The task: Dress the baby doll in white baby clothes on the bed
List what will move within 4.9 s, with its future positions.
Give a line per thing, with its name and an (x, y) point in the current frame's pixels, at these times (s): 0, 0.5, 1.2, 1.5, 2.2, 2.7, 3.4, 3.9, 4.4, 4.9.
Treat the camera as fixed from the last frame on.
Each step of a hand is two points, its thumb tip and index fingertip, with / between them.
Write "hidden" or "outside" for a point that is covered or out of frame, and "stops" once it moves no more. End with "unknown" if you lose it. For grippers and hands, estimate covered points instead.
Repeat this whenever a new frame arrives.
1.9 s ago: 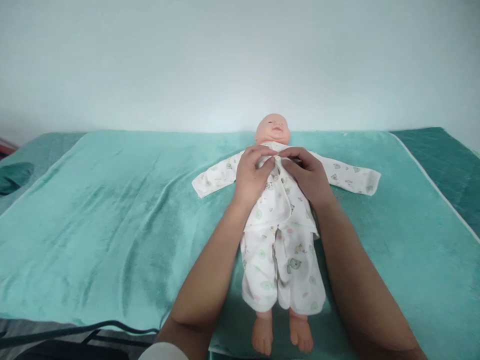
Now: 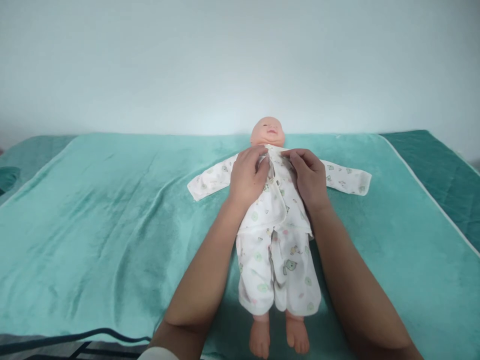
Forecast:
left hand: (265, 160)/(271, 153) (268, 170)/(270, 178) (273, 179)/(270, 185) (276, 182)/(273, 185) (281, 177)/(275, 183) (279, 179)/(276, 180) (279, 185)/(280, 176) (271, 181)/(278, 175) (268, 184)/(278, 175) (267, 189)/(277, 170)
right hand: (293, 154)/(284, 156) (282, 191)/(291, 195) (279, 188)/(279, 187) (283, 189)/(284, 195) (285, 177)/(289, 184) (279, 177)/(284, 187) (278, 175)/(284, 185) (278, 187)/(283, 184) (277, 190)/(280, 185) (273, 191)/(280, 186)

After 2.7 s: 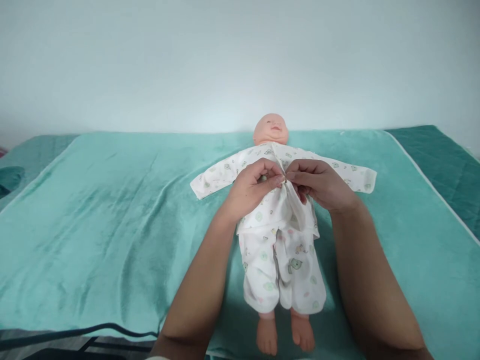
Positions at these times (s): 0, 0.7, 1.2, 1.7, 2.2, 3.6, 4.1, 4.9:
left hand: (284, 177)/(281, 178) (284, 183)/(284, 174) (276, 178)/(283, 173) (272, 182)/(282, 172) (271, 187)/(281, 167) (273, 174)/(276, 170) (275, 178)/(275, 172) (263, 168)/(266, 166)
right hand: (284, 175)/(289, 185) (283, 173)/(289, 183) (283, 185)/(287, 182) (281, 188)/(284, 183) (278, 189)/(285, 184) (280, 178)/(281, 176) (281, 173)/(285, 171) (291, 162)/(285, 160)

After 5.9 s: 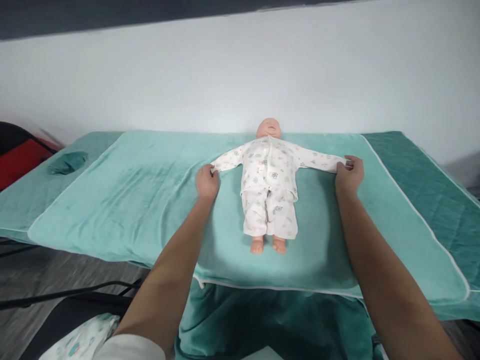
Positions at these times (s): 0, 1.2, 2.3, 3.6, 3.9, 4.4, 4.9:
left hand: (215, 172)/(213, 168) (232, 213)/(236, 205) (247, 243)/(247, 241) (273, 247)/(277, 245) (264, 251)/(266, 242) (257, 254)/(268, 249) (261, 195)/(258, 185)
right hand: (339, 166)/(343, 158) (295, 231)/(293, 222) (295, 244)/(297, 234) (292, 250)/(289, 232) (294, 255)/(290, 240) (317, 222)/(308, 216) (323, 220)/(312, 213)

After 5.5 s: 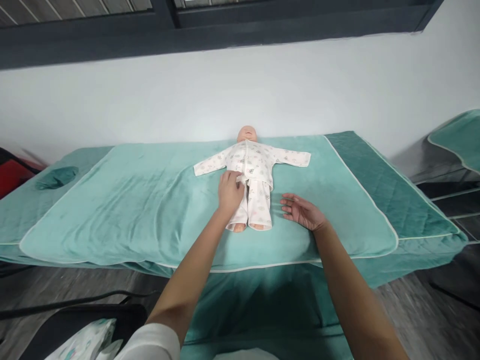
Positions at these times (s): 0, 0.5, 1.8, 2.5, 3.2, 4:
left hand: (241, 179)/(243, 174) (234, 183)/(236, 184) (225, 191)/(225, 189) (224, 190)/(223, 190) (225, 191)/(227, 188) (186, 213)/(190, 207)
right hand: (292, 199)/(284, 196) (293, 199)/(284, 196) (251, 177)/(249, 180) (252, 181)/(249, 185) (260, 183)/(257, 182) (286, 186)/(287, 184)

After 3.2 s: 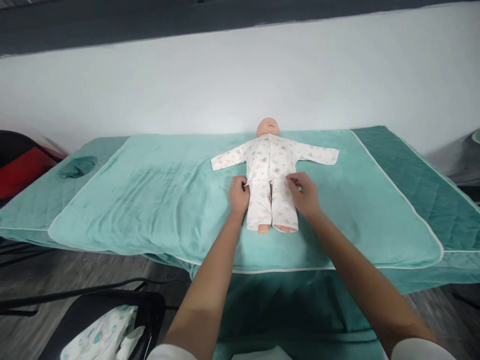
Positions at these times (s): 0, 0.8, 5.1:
white baby garment with teal print: (103, 335) (103, 335) (339, 184)
left hand: (244, 187)/(247, 184) (205, 209)/(209, 203) unknown
right hand: (287, 181)/(282, 181) (313, 186)/(313, 183) (323, 177)/(329, 162)

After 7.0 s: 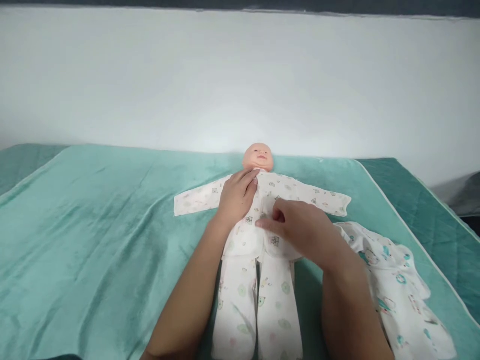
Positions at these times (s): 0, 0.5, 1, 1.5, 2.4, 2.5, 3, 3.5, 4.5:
left hand: (254, 181)/(261, 172) (254, 181)/(261, 172) (255, 181)/(262, 173) (255, 180)/(263, 173) (254, 182)/(266, 177) (256, 182)/(264, 177) (257, 195)/(265, 187) (257, 195)/(265, 187) (257, 195)/(259, 189)
right hand: (259, 216)/(281, 225) (262, 224)/(274, 236) (265, 184)/(262, 174) (265, 186)/(261, 170) (266, 183)/(263, 173) (268, 181)/(264, 174) (270, 205)/(269, 190) (271, 197)/(264, 195) (270, 201)/(263, 195)

